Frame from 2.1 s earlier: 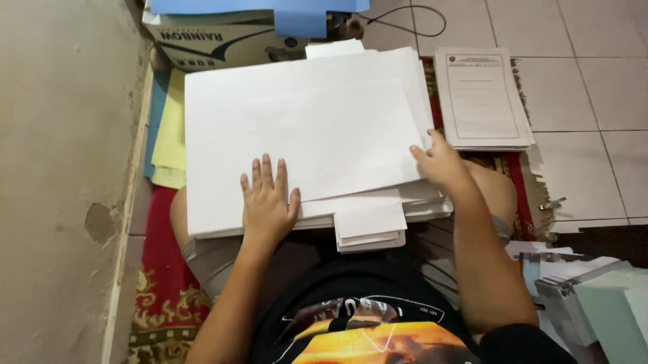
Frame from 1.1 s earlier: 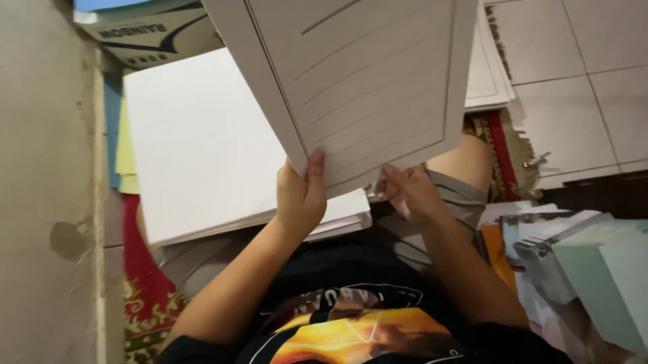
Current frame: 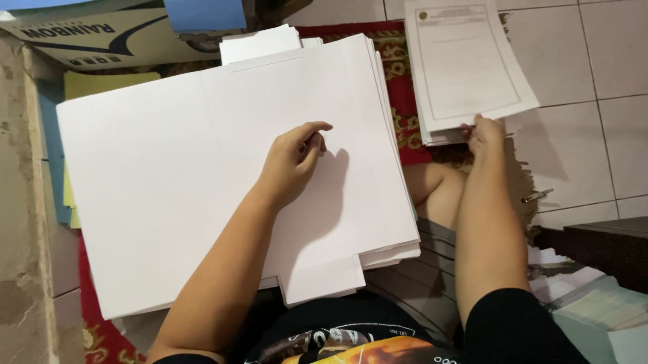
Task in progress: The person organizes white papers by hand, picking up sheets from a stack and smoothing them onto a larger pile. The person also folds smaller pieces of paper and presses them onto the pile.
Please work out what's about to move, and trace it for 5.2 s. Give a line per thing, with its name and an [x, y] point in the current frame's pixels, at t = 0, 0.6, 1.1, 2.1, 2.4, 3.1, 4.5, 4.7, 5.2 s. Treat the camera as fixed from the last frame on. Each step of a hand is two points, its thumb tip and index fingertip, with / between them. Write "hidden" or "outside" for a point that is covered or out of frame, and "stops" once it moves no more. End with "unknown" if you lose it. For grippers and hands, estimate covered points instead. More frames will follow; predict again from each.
white paper folder with printed cover: [468, 63] [465, 79] [462, 95] stops
white paper folder with flaps: [238, 172] [238, 172] [238, 172] [247, 183] [244, 191] [246, 176] stops
left hand: [316, 143]/[329, 131] [315, 157]/[327, 145] [297, 248]/[305, 226] [305, 272]/[301, 234] [301, 312]/[299, 248] [292, 267]/[286, 253] [284, 255]/[283, 250] [287, 252]/[288, 232] [282, 242]/[270, 207]
right hand: [478, 114]/[484, 114] [462, 134]/[475, 126] [409, 230]/[406, 220] [324, 304]/[322, 270] [337, 288]/[333, 276] [339, 230]/[335, 225] [328, 239]/[329, 221] [295, 259]/[292, 218] [298, 243]/[302, 200]

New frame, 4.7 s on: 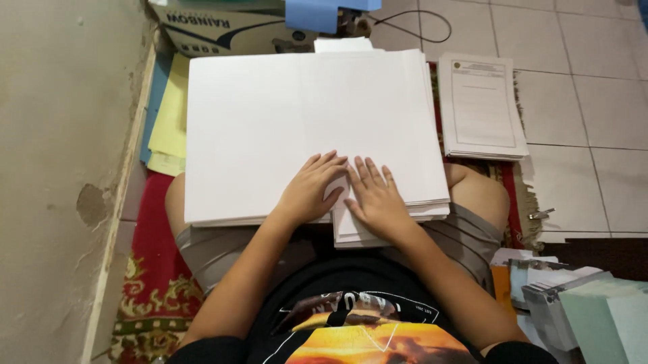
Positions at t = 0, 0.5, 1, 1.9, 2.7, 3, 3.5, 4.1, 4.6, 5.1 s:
white paper folder with flaps: [314, 134] [314, 135] [315, 136] [312, 137] [313, 135] [317, 134] [315, 132] [293, 143] [256, 131] [259, 130]
left hand: [342, 191]/[347, 173] [340, 180]/[335, 153] [336, 181]/[332, 154] [337, 181]/[333, 155] [343, 190]/[340, 158] [343, 212]/[347, 174] [345, 212]/[355, 185] [332, 214]/[349, 198] [341, 198]/[349, 171] [336, 199]/[355, 172]
right hand: [345, 201]/[346, 169] [349, 189]/[358, 156] [346, 183]/[355, 152] [355, 176]/[370, 145] [347, 176]/[360, 144] [344, 178]/[348, 147] [386, 184]/[386, 162] [420, 190]/[426, 147] [353, 201]/[352, 170] [354, 137]/[356, 111]

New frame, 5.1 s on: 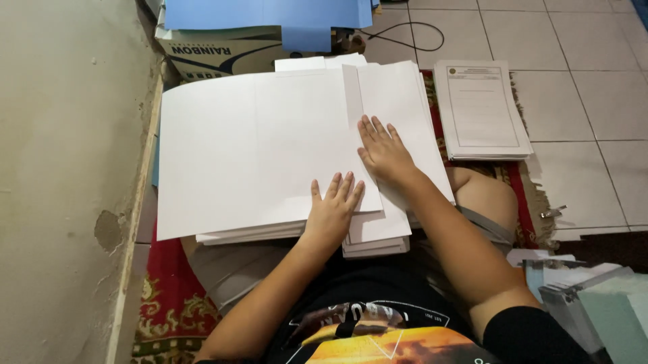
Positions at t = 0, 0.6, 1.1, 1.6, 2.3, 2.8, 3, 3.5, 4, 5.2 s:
left hand: [345, 211]/[362, 183] [343, 219]/[361, 198] [342, 219]/[360, 194] stops
right hand: [358, 150]/[358, 125] [350, 149]/[357, 123] [346, 112]/[352, 86] [356, 170]/[362, 142] [345, 103]/[352, 78] [350, 145]/[356, 118] [355, 171]/[359, 143] [345, 125]/[352, 101] [346, 129]/[353, 105] [341, 103]/[349, 79]

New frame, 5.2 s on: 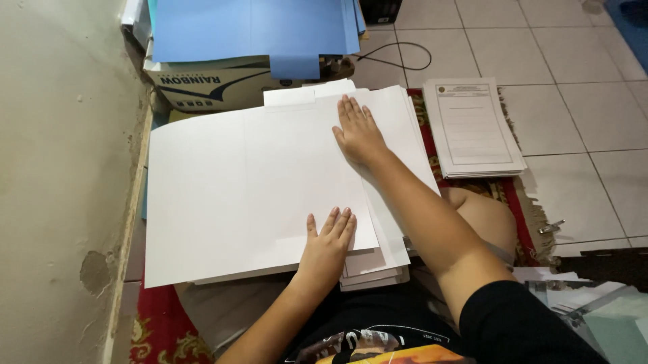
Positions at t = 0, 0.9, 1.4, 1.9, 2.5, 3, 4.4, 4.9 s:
white paper folder with flaps: [258, 185] [385, 230] [325, 182] [329, 187] [334, 184] [335, 188] [331, 192] [324, 190]
left hand: [338, 243]/[354, 218] [348, 305]/[377, 301] [253, 168]/[235, 155] [275, 167]/[247, 150] [282, 162]/[268, 142] [282, 163]/[266, 144] [299, 165]/[286, 144] [285, 163]/[276, 143]
right hand: [332, 128]/[339, 104] [468, 154]/[455, 143] [383, 177]/[403, 148] [331, 202]/[332, 171] [304, 153]/[307, 125] [369, 163]/[383, 138] [342, 201]/[352, 164] [311, 152]/[321, 122]

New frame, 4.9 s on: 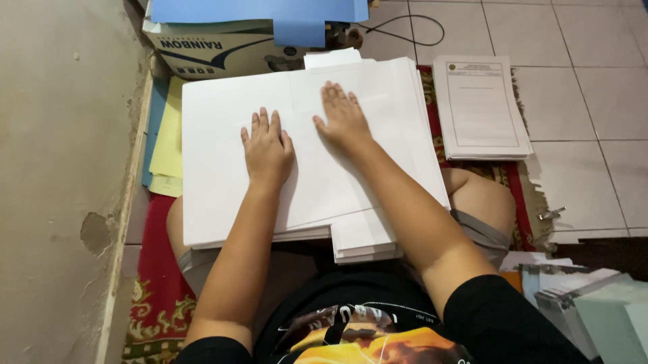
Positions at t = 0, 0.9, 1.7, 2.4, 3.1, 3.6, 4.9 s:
left hand: [285, 134]/[277, 113] [282, 134]/[272, 114] [283, 134]/[272, 114] [291, 134]/[281, 114] [279, 134]/[259, 115] [283, 196]/[256, 174] [294, 187]/[275, 161]
right hand: [313, 124]/[324, 93] [369, 153]/[387, 125] [349, 127]/[356, 100] [292, 166]/[296, 128] [369, 132]/[384, 106] [391, 181]/[408, 154] [372, 149]/[391, 124]

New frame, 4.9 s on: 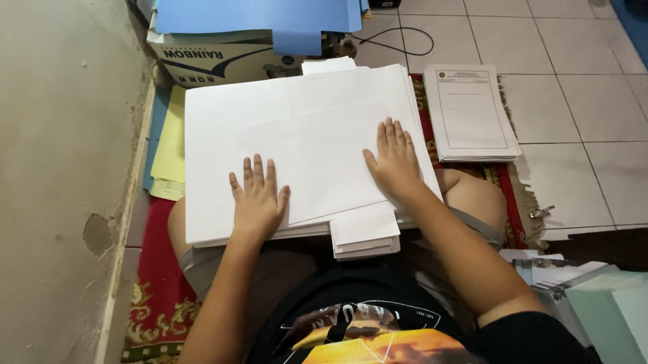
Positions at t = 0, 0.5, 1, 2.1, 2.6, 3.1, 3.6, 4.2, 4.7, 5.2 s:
left hand: [289, 187]/[271, 162] [300, 145]/[286, 123] [285, 134]/[269, 114] [288, 141]/[275, 118] [274, 144]/[253, 125] [279, 146]/[266, 124] [272, 141]/[253, 123] [293, 143]/[275, 122] [285, 141]/[271, 121] [283, 143]/[267, 123]
right hand: [364, 150]/[381, 126] [314, 157]/[329, 124] [314, 126]/[323, 99] [293, 150]/[295, 120] [341, 129]/[354, 106] [286, 166]/[284, 135] [358, 132]/[376, 109] [328, 167]/[346, 138] [333, 139]/[349, 112] [340, 140]/[361, 115]

